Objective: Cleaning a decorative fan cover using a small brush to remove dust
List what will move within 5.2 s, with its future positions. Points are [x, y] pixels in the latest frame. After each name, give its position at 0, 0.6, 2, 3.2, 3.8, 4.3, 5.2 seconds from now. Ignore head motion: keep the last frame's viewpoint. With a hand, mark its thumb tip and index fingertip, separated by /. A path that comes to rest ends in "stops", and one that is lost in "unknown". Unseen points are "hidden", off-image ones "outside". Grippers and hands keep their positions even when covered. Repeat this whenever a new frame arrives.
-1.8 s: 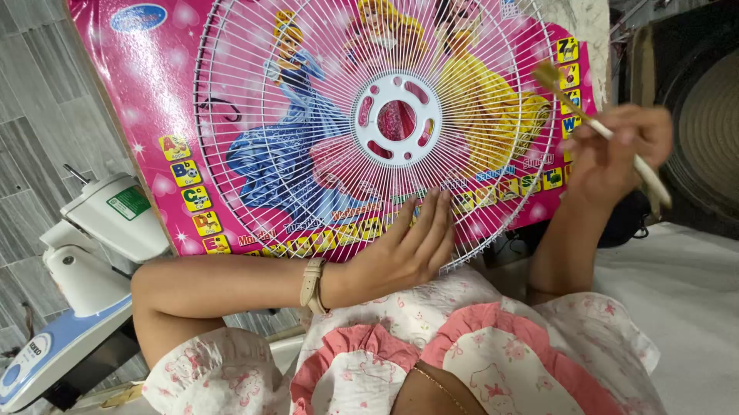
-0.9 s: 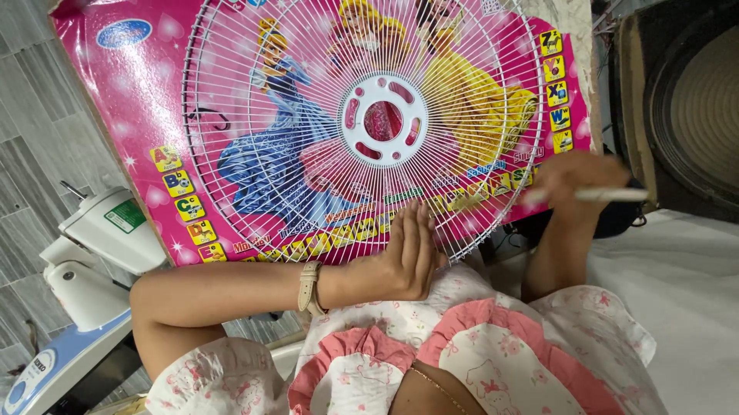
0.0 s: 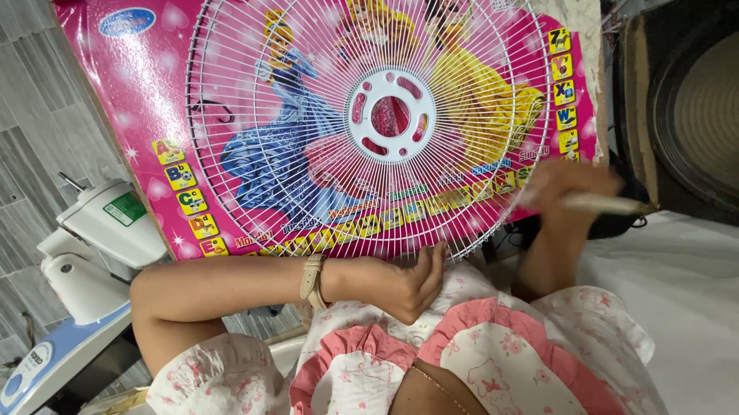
white and gold toothbrush: [545, 201] [526, 211] [358, 160] [421, 109] [447, 75] [450, 108] [451, 75]
right hand: [527, 198]/[540, 209] [512, 212]/[518, 212] [354, 184]/[356, 163] [427, 123]/[410, 121] [469, 26]/[461, 37] [445, 92]/[463, 106] [461, 76]/[479, 97]

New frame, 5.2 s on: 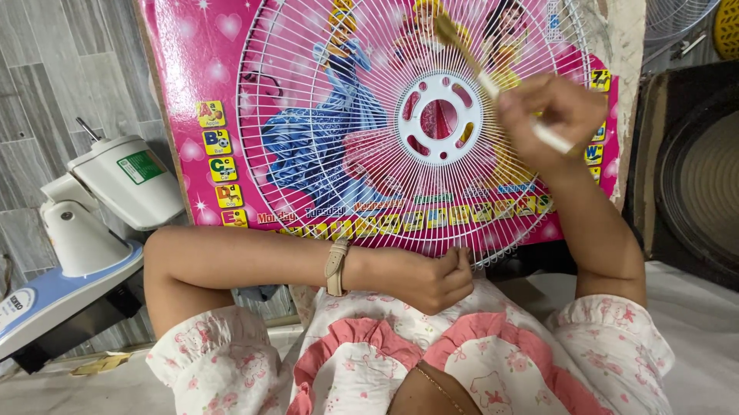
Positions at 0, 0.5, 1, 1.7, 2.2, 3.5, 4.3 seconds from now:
white and gold toothbrush: [498, 92] [475, 142] [486, 144] [450, 167] [478, 180] [610, 161] [537, 228]
right hand: [507, 95]/[521, 117] [470, 140]/[476, 144] [503, 159]/[509, 166] [447, 179]/[457, 174] [483, 188]/[486, 185] [655, 147]/[643, 148] [551, 215]/[547, 225]

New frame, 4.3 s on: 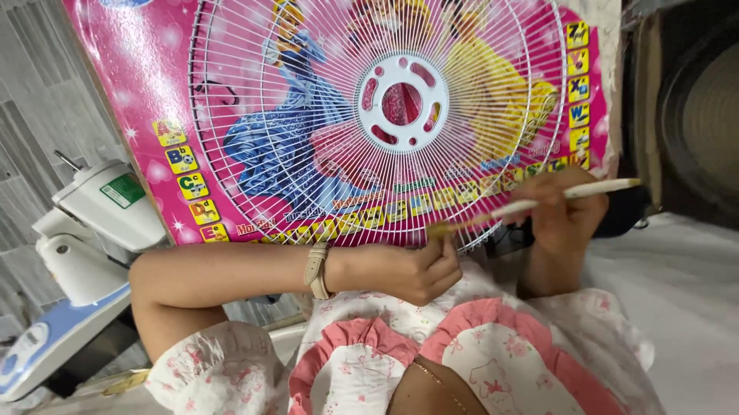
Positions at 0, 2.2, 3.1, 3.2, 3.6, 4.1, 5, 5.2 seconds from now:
white wire fan cover: [402, 104] [405, 103] [409, 103] [410, 101] [412, 93] [410, 91] [416, 94] [415, 94]
white and gold toothbrush: [531, 203] [618, 105] [514, 48] [484, 25] [351, 128] [371, 143] [390, 168] [442, 229]
left hand: [448, 250]/[445, 242] [444, 254]/[452, 245] [447, 256]/[453, 246] [447, 256]/[453, 246] [450, 266]/[454, 249] [449, 264]/[456, 247] [443, 276]/[451, 261] [441, 275]/[446, 259]
right hand: [544, 187]/[542, 198] [618, 112]/[620, 129] [503, 42]/[521, 49] [473, 18]/[481, 33] [355, 136]/[375, 140] [380, 155]/[393, 157] [398, 173]/[413, 174] [442, 233]/[459, 231]

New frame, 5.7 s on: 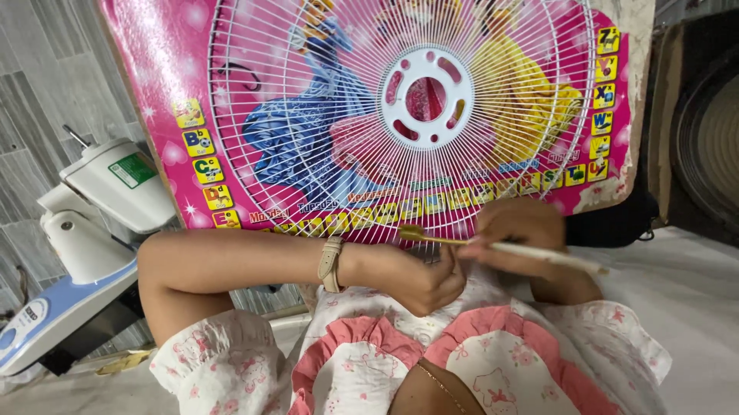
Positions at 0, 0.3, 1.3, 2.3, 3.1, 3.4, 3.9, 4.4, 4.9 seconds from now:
white wire fan cover: [426, 99] [420, 100] [416, 97] stops
white and gold toothbrush: [499, 247] [537, 233] [605, 207] outside outside outside outside outside outside
left hand: [445, 279]/[451, 261] [443, 275]/[451, 261] [439, 276]/[446, 259] [454, 236]/[479, 209] [452, 242]/[479, 218] [449, 268]/[480, 247] stops
right hand: [476, 254]/[484, 240] [526, 237]/[537, 230] [623, 176]/[622, 176] outside outside outside outside outside outside

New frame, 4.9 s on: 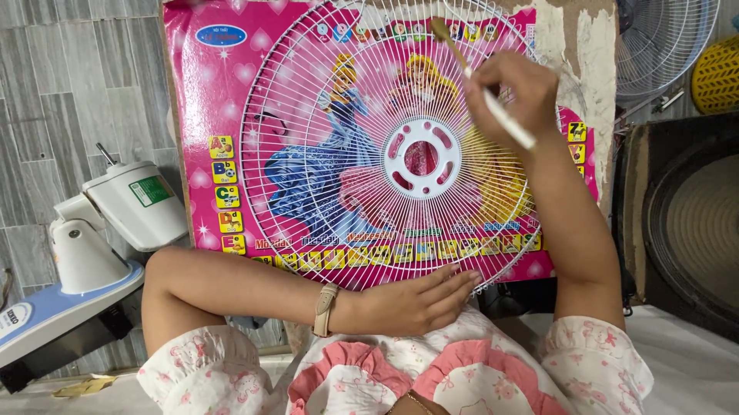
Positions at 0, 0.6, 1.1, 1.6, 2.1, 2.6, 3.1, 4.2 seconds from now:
white wire fan cover: [420, 158] [420, 160] [424, 158] [427, 159] [427, 158] [429, 157] [430, 152] [438, 158]
white and gold toothbrush: [479, 84] [465, 92] [482, 66] [452, 113] [447, 73] [418, 87] [409, 195] [463, 201]
right hand: [472, 71]/[480, 88] [454, 88]/[459, 91] [485, 72]/[484, 64] [445, 119]/[459, 122] [452, 94]/[457, 89] [428, 110]/[431, 101] [423, 188]/[417, 184] [464, 192]/[462, 198]

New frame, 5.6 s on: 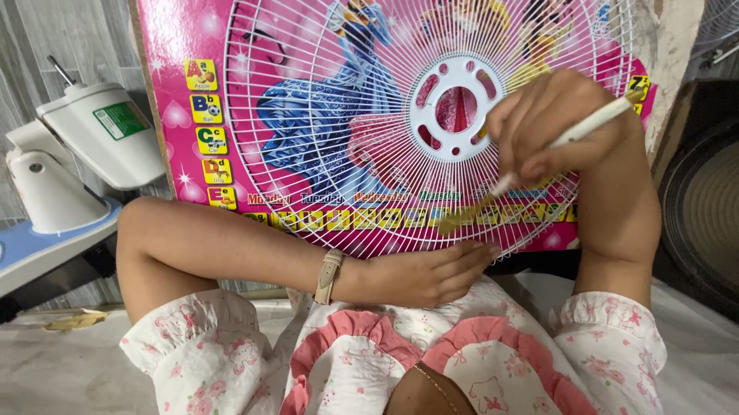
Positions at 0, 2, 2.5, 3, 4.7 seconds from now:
white wire fan cover: [456, 110] [447, 110] [447, 109] [439, 89] [420, 106]
white and gold toothbrush: [531, 164] [567, 240] [597, 201] [597, 163] [589, 215]
left hand: [452, 282]/[485, 263] [462, 275]/[441, 236] [465, 273]/[442, 235] [445, 233]/[419, 220] [461, 262]/[429, 228]
right hand: [528, 174]/[547, 180] [570, 204]/[575, 224] [613, 182]/[593, 183] [566, 154]/[578, 145] [611, 195]/[610, 207]

